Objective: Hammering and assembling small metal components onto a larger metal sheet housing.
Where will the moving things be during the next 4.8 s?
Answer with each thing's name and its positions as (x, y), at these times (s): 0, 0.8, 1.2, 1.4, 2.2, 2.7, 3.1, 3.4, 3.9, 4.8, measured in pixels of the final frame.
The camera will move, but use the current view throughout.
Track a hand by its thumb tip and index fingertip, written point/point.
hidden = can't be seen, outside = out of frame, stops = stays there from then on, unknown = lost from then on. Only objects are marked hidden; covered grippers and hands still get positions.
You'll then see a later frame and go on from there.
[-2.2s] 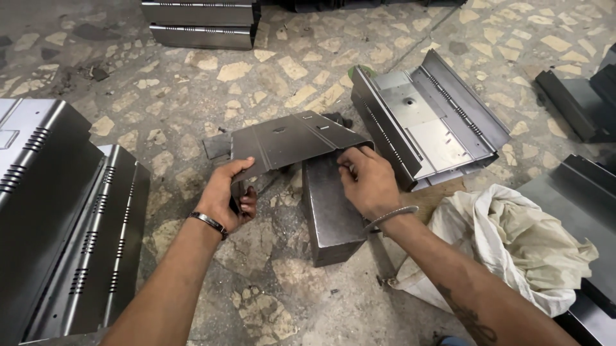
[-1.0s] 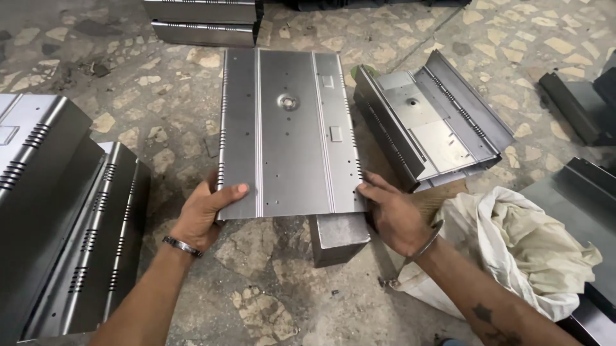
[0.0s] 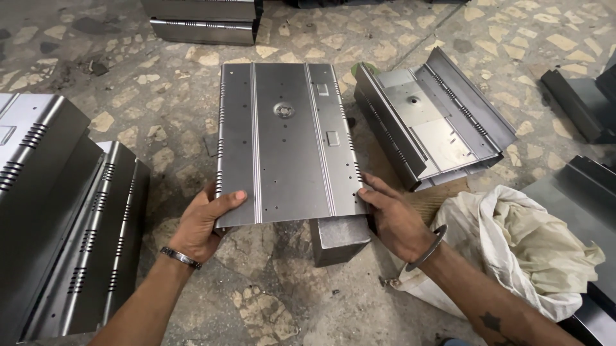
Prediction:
black-handled hammer: hidden hidden hidden hidden (428, 131) (436, 132) (443, 132) (435, 177) (422, 244) hidden
left hand: (239, 195)/(237, 179) (240, 194)/(238, 178) (239, 194)/(239, 179) (240, 193)/(240, 179) (240, 195)/(239, 179) (241, 194)/(237, 178) (239, 192)/(240, 181) (240, 193)/(241, 180) (238, 191)/(238, 180) (263, 162)/(256, 181)
right hand: (363, 191)/(352, 178) (363, 190)/(351, 178) (364, 190)/(352, 177) (369, 191)/(356, 182) (409, 166)/(411, 184) (453, 143)/(443, 151) (408, 198)/(419, 219) (398, 203)/(408, 216) (399, 251)/(413, 253) (341, 199)/(327, 211)

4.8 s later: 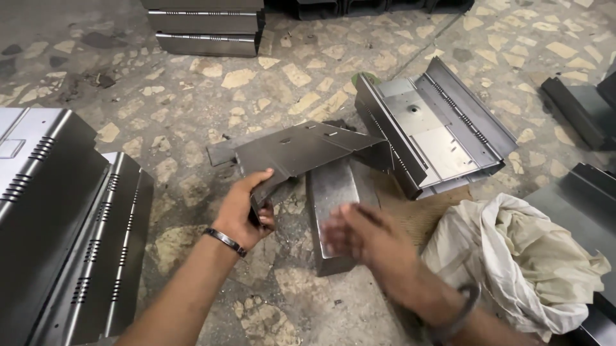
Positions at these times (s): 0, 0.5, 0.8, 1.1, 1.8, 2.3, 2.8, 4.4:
vented sheet metal housing: (300, 150) (303, 144) (325, 127) (385, 34) (521, 52) (480, 81) (475, 50) (489, 125)
left hand: (269, 171)/(262, 189) (266, 159)/(264, 174) (278, 145)/(274, 158) (348, 126)/(319, 100) (348, 151)/(342, 143) (346, 155)/(342, 150) (331, 147)/(332, 143) (323, 201)/(321, 200)
right hand: (346, 208)/(333, 220) (303, 134)/(292, 141) (319, 125)/(312, 122) (412, 77)/(387, 73) (501, 117)/(499, 116) (455, 151)/(452, 149) (453, 148)/(453, 146) (578, 254)/(578, 252)

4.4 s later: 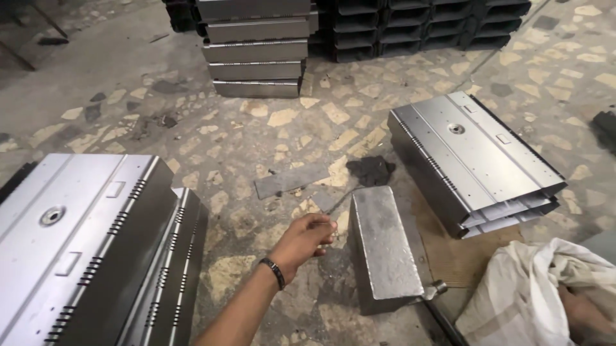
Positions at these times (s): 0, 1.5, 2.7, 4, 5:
left hand: (333, 224)/(331, 224) (327, 225)/(314, 223) (328, 226)/(317, 234) (315, 219)/(322, 226) (252, 229)/(252, 221)
right hand: (584, 277)/(586, 275) (373, 251)/(373, 244) (337, 252)/(337, 241) (329, 214)/(325, 209) (327, 213)/(327, 196)

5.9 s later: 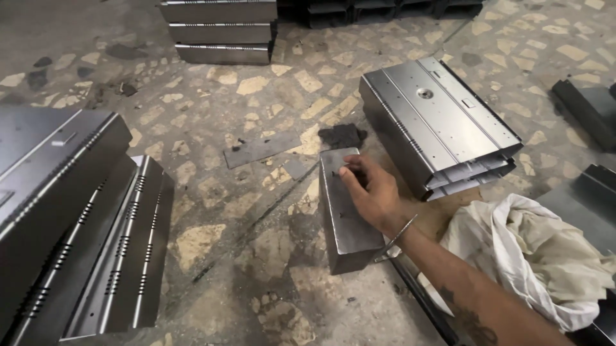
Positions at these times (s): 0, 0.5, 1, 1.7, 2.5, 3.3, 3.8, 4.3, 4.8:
vented sheet metal housing: (147, 137) (181, 112) (413, 80) (392, 91) (359, 150) stops
right hand: (344, 170)/(348, 159) (346, 142)/(328, 156) (460, 117)/(413, 118) (467, 100)/(437, 111) (410, 177)/(407, 182) (404, 175)/(401, 179) stops

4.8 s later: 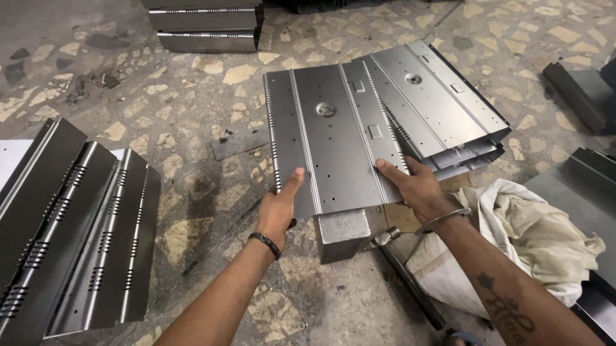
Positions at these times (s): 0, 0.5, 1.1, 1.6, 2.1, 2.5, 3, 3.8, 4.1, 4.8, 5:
black-handled hammer: (406, 278) (406, 278) (406, 278) (410, 280) (428, 290) (374, 213) (348, 236) (343, 208) (357, 188) (353, 211) (374, 158)
right hand: (381, 164)/(383, 166) (380, 162)/(380, 164) (380, 160)/(382, 164) (392, 246)/(394, 232) (398, 268)/(399, 264) (386, 216)/(371, 213) (360, 240)/(350, 249) (378, 230)/(370, 193) (402, 224)/(399, 173) (385, 234)/(381, 200) (414, 206)/(413, 149)

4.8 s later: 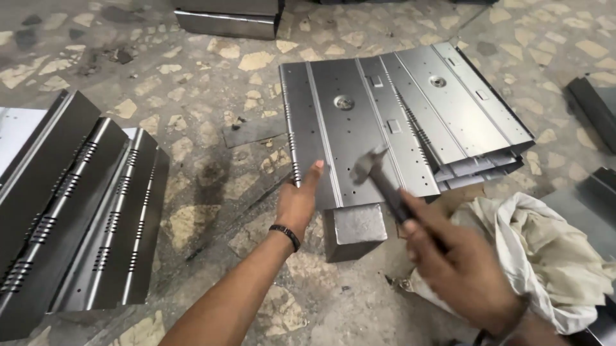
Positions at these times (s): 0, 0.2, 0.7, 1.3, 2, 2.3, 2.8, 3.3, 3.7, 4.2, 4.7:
black-handled hammer: (399, 210) (471, 155) (455, 167) (452, 173) (389, 218) (444, 172) (429, 180) (407, 177) (375, 198) (363, 165) (368, 162)
right hand: (411, 235)/(407, 200) (456, 211)/(459, 151) (444, 215)/(448, 157) (439, 222)/(453, 166) (399, 238)/(396, 198) (433, 223)/(445, 169) (421, 225)/(430, 171) (415, 226)/(418, 178) (391, 230)/(386, 187) (373, 185)/(372, 151) (381, 186)/(376, 149)

